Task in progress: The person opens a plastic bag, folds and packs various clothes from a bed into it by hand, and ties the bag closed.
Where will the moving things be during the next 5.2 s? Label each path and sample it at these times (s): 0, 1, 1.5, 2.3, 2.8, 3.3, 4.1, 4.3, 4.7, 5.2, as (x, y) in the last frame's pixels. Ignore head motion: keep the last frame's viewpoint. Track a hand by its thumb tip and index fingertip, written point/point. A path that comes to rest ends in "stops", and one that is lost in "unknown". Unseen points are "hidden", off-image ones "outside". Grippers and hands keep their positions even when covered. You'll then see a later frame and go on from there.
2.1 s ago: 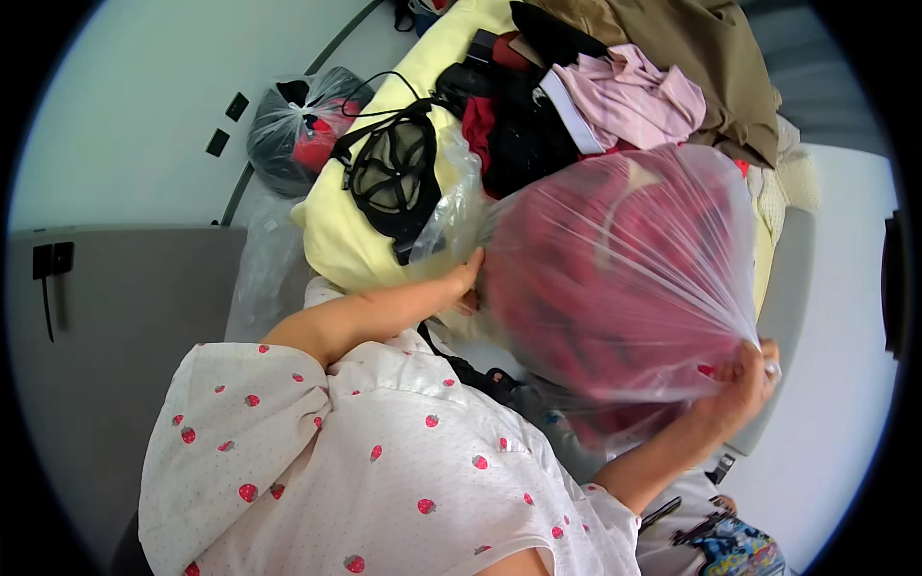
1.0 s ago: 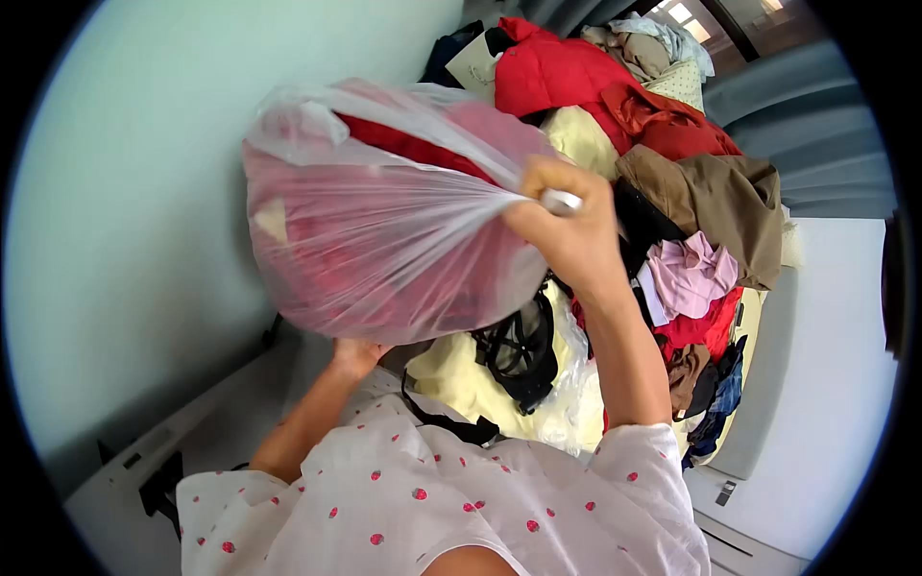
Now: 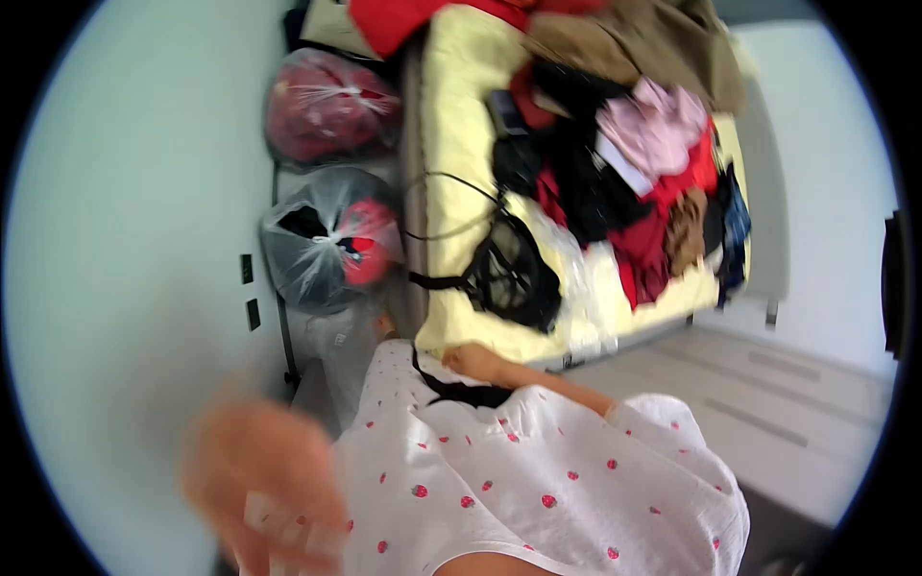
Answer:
clear plastic bag: (576, 288) (602, 297) (625, 284) (625, 284) (625, 284) (625, 284) (625, 284) (611, 292) (699, 299) (746, 337)
tan brown garment: (686, 230) (686, 230) (686, 230) (659, 216) (747, 188) (696, 174) stops
left hand: (270, 541)/(325, 502) (749, 499)/(741, 507) (710, 341)/(701, 338) (686, 289)/(678, 284) (696, 272)/(690, 268) (622, 310)/(614, 305) (573, 301)/(555, 294) (565, 299)/(556, 301) (665, 291)/(663, 292) (769, 335)/(770, 314)
right hand: (448, 361)/(452, 360) (617, 324)/(618, 316) (669, 310)/(668, 305) (678, 242)/(676, 241) (798, 213)/(796, 208) (664, 272)/(656, 260) (616, 311)/(619, 291) (608, 305)/(611, 294) (651, 278)/(649, 279) (663, 324)/(658, 317)

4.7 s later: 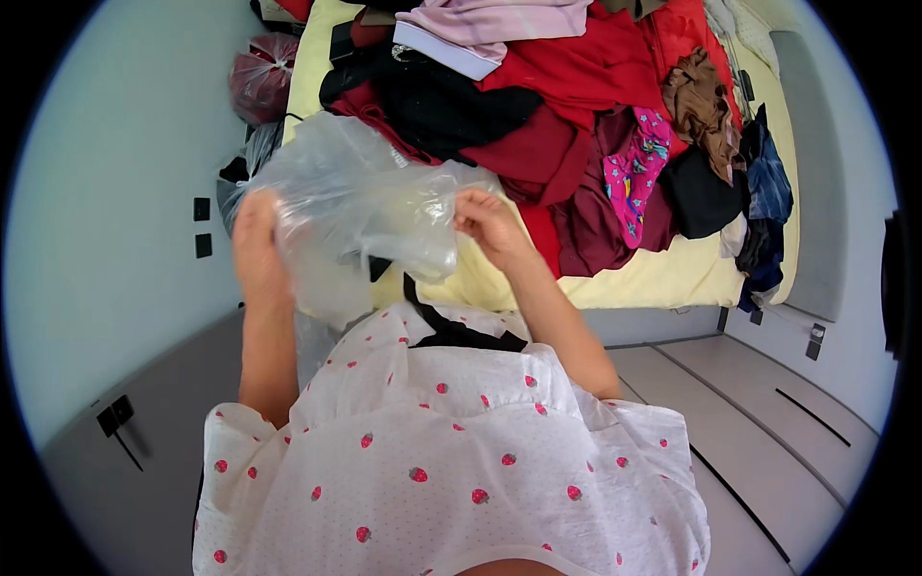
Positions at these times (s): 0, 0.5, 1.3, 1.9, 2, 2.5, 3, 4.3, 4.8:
clear plastic bag: (360, 213) (238, 299) (558, 200) (530, 170) (519, 165) (521, 234) (579, 280) (565, 251) (656, 259)
left hand: (266, 195)/(277, 198) (97, 264)/(86, 205) (488, 242)/(485, 193) (463, 208)/(463, 207) (459, 197)/(461, 195) (304, 155)/(314, 132) (427, 248)/(457, 226) (346, 205)/(297, 148) (555, 226)/(532, 172)
right hand: (458, 206)/(454, 207) (385, 271)/(384, 259) (587, 219)/(621, 209) (514, 213)/(504, 219) (518, 211)/(500, 222) (604, 280)/(608, 278) (533, 223)/(600, 178) (659, 231)/(648, 218) (583, 311)/(578, 263)

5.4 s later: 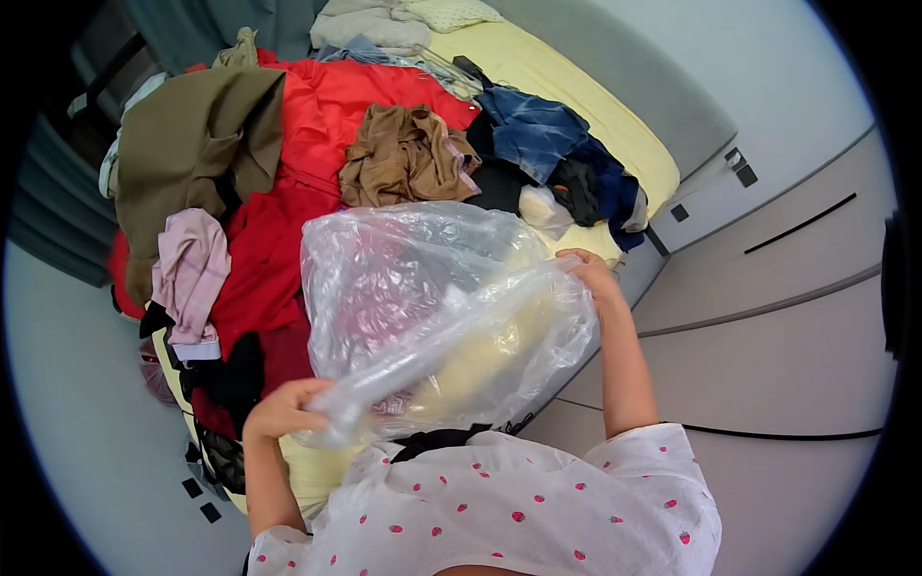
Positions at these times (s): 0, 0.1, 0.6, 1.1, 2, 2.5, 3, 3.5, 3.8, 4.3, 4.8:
clear plastic bag: (439, 317) (432, 322) (396, 359) (450, 296) (467, 221) (455, 236) (452, 262) (469, 279) (472, 282) (461, 324) (482, 295)
tan brown garment: (406, 156) (406, 156) (406, 156) (406, 156) (398, 157) (403, 153) (476, 203) (490, 88) (439, 96) (427, 228) (426, 206)
left hand: (330, 422)/(346, 394) (342, 430)/(348, 409) (299, 363)/(308, 354) (312, 289)/(319, 283) (391, 274)/(375, 280) (381, 292)/(367, 293) (384, 293)/(380, 289) (390, 317)/(387, 309) (407, 317)/(404, 305) (392, 349)/(378, 338) (399, 307)/(379, 292)
right hand: (563, 268)/(556, 253) (548, 269)/(544, 258) (458, 224)/(452, 203) (409, 303)/(403, 299) (412, 162)/(427, 132) (445, 145)/(433, 138) (537, 258)/(525, 261) outside (402, 161)/(379, 153) (435, 256)/(429, 243) (489, 89)/(489, 96)

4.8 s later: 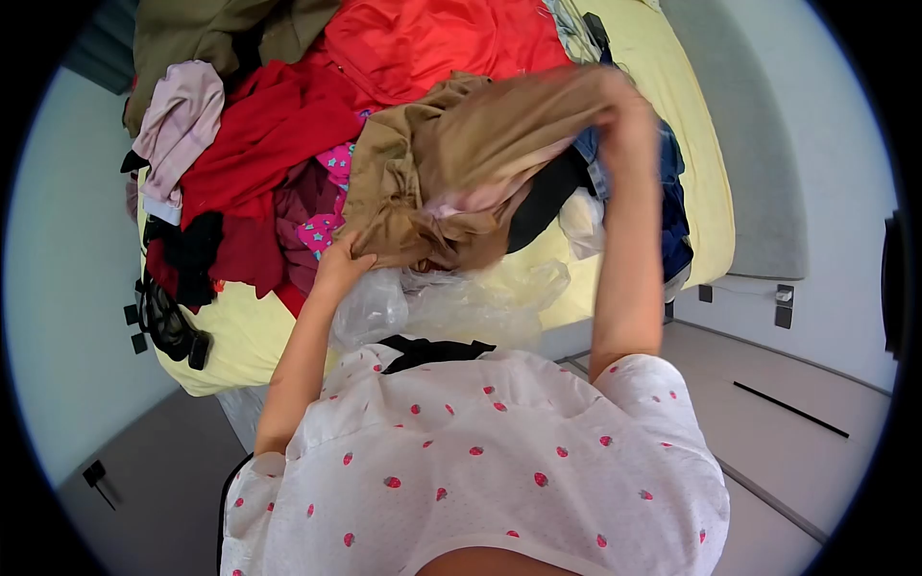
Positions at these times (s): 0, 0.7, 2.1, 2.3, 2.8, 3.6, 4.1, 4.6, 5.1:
clear plastic bag: (439, 305) (439, 305) (439, 305) (439, 305) (408, 279) (447, 266) (449, 268) (456, 276) (452, 277)
tan brown garment: (454, 166) (500, 184) (404, 129) (455, 147) (460, 155) (558, 155) (568, 159) (503, 182) (498, 180)
left hand: (370, 259)/(357, 230) (328, 284)/(333, 276) (170, 196)/(173, 180) (275, 186)/(268, 172) (329, 259)/(322, 240) (311, 241)/(322, 251) (331, 247)/(341, 254) (341, 239)/(350, 244) (339, 248)/(347, 252)
right hand: (610, 80)/(605, 87) (507, 225)/(511, 190) (523, 42)/(510, 35) (563, 79)/(575, 72) (418, 189)/(389, 155) (592, 166)/(625, 175) (533, 163)/(540, 147) (463, 221)/(456, 204) (483, 216)/(481, 198)

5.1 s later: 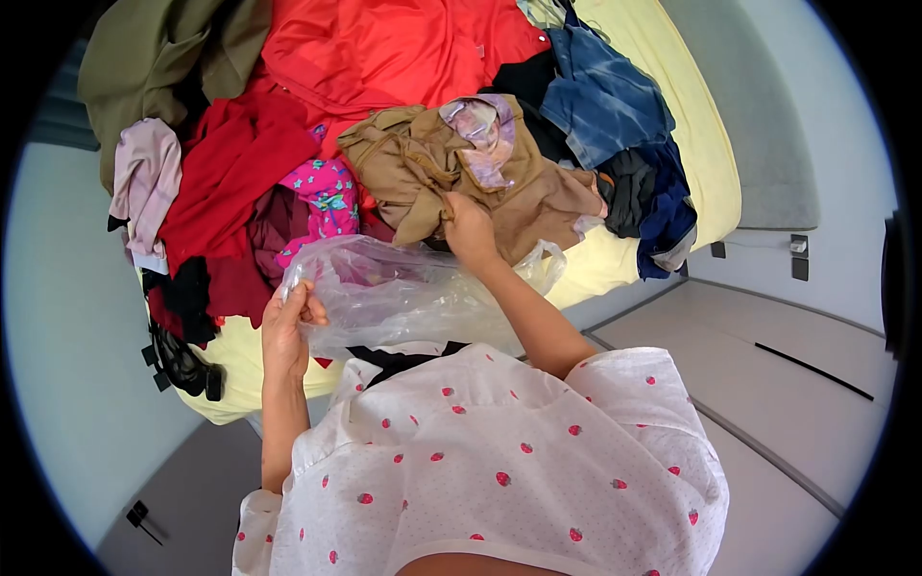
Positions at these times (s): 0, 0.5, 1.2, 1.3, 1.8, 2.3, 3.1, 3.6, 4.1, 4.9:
clear plastic bag: (415, 295) (412, 293) (410, 292) (407, 293) (370, 315) (268, 422) (268, 422) (369, 341) (400, 322) (410, 306)
tan brown garment: (464, 173) (473, 159) (494, 150) (495, 150) (464, 158) (235, 247) (172, 332) stops
black garment: (542, 132) (542, 132) (542, 132) (542, 132) (542, 132) (542, 132) (542, 132) (542, 132) (465, 180) (381, 88)
left hand: (300, 284)/(310, 285) (321, 301)/(331, 302) (313, 300)/(324, 302) (311, 300)/(322, 303) (293, 317)/(306, 310) (182, 377)/(188, 338) (190, 321)/(199, 304) (302, 328)/(308, 326) (299, 304)/(308, 299) (294, 294)/(303, 285)
right hand: (454, 215)/(448, 197) (486, 188)/(497, 158) (518, 153)/(545, 136) (507, 154)/(539, 136) (451, 172)/(452, 163) (212, 377)/(205, 357) (401, 261)/(400, 240) (437, 288)/(437, 273) (515, 201)/(541, 205) (383, 158)/(395, 91)

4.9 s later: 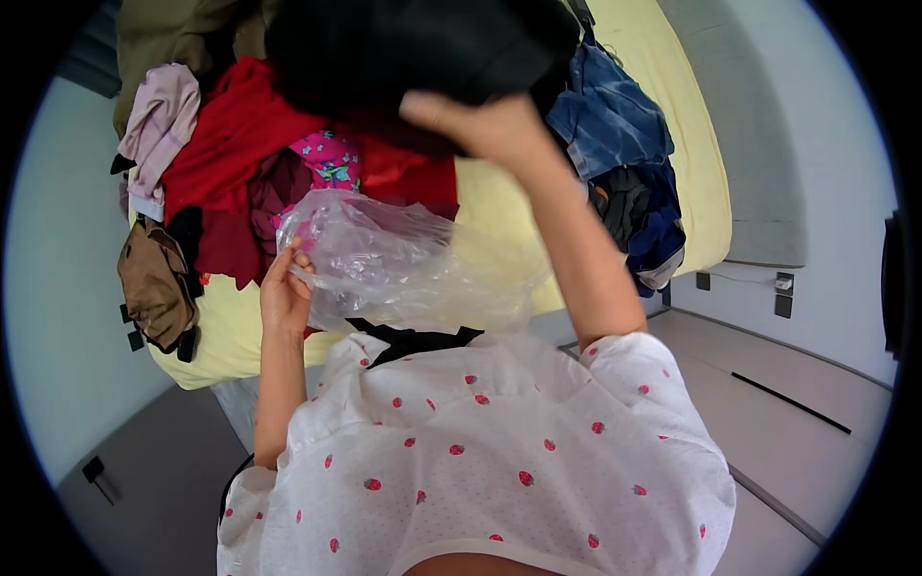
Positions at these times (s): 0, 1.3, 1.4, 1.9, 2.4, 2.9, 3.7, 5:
clear plastic bag: (403, 266) (404, 246) (407, 240) (401, 248) (389, 274) (342, 330) (405, 276) (454, 177)
black garment: (418, 50) (468, 131) (466, 135) (473, 125) (539, 163) (367, 210) (375, 260) (433, 212)
bright red jacket: (403, 166) (403, 166) (403, 166) (403, 166) (403, 166) (403, 166) (403, 166) (450, 33)
left hand: (288, 249)/(298, 241) (301, 242)/(304, 229) (306, 239)/(308, 226) (293, 249)/(307, 263) (279, 202)/(300, 201) (249, 261)/(265, 239) (390, 452)/(438, 362) (356, 188)/(359, 167)
right hand: (407, 111)/(427, 59) (493, 161)/(491, 135) (458, 214)/(470, 174) (482, 162)/(480, 145) (555, 153)/(557, 123) (392, 222)/(404, 191) (354, 321)/(341, 312) (635, 1)/outside

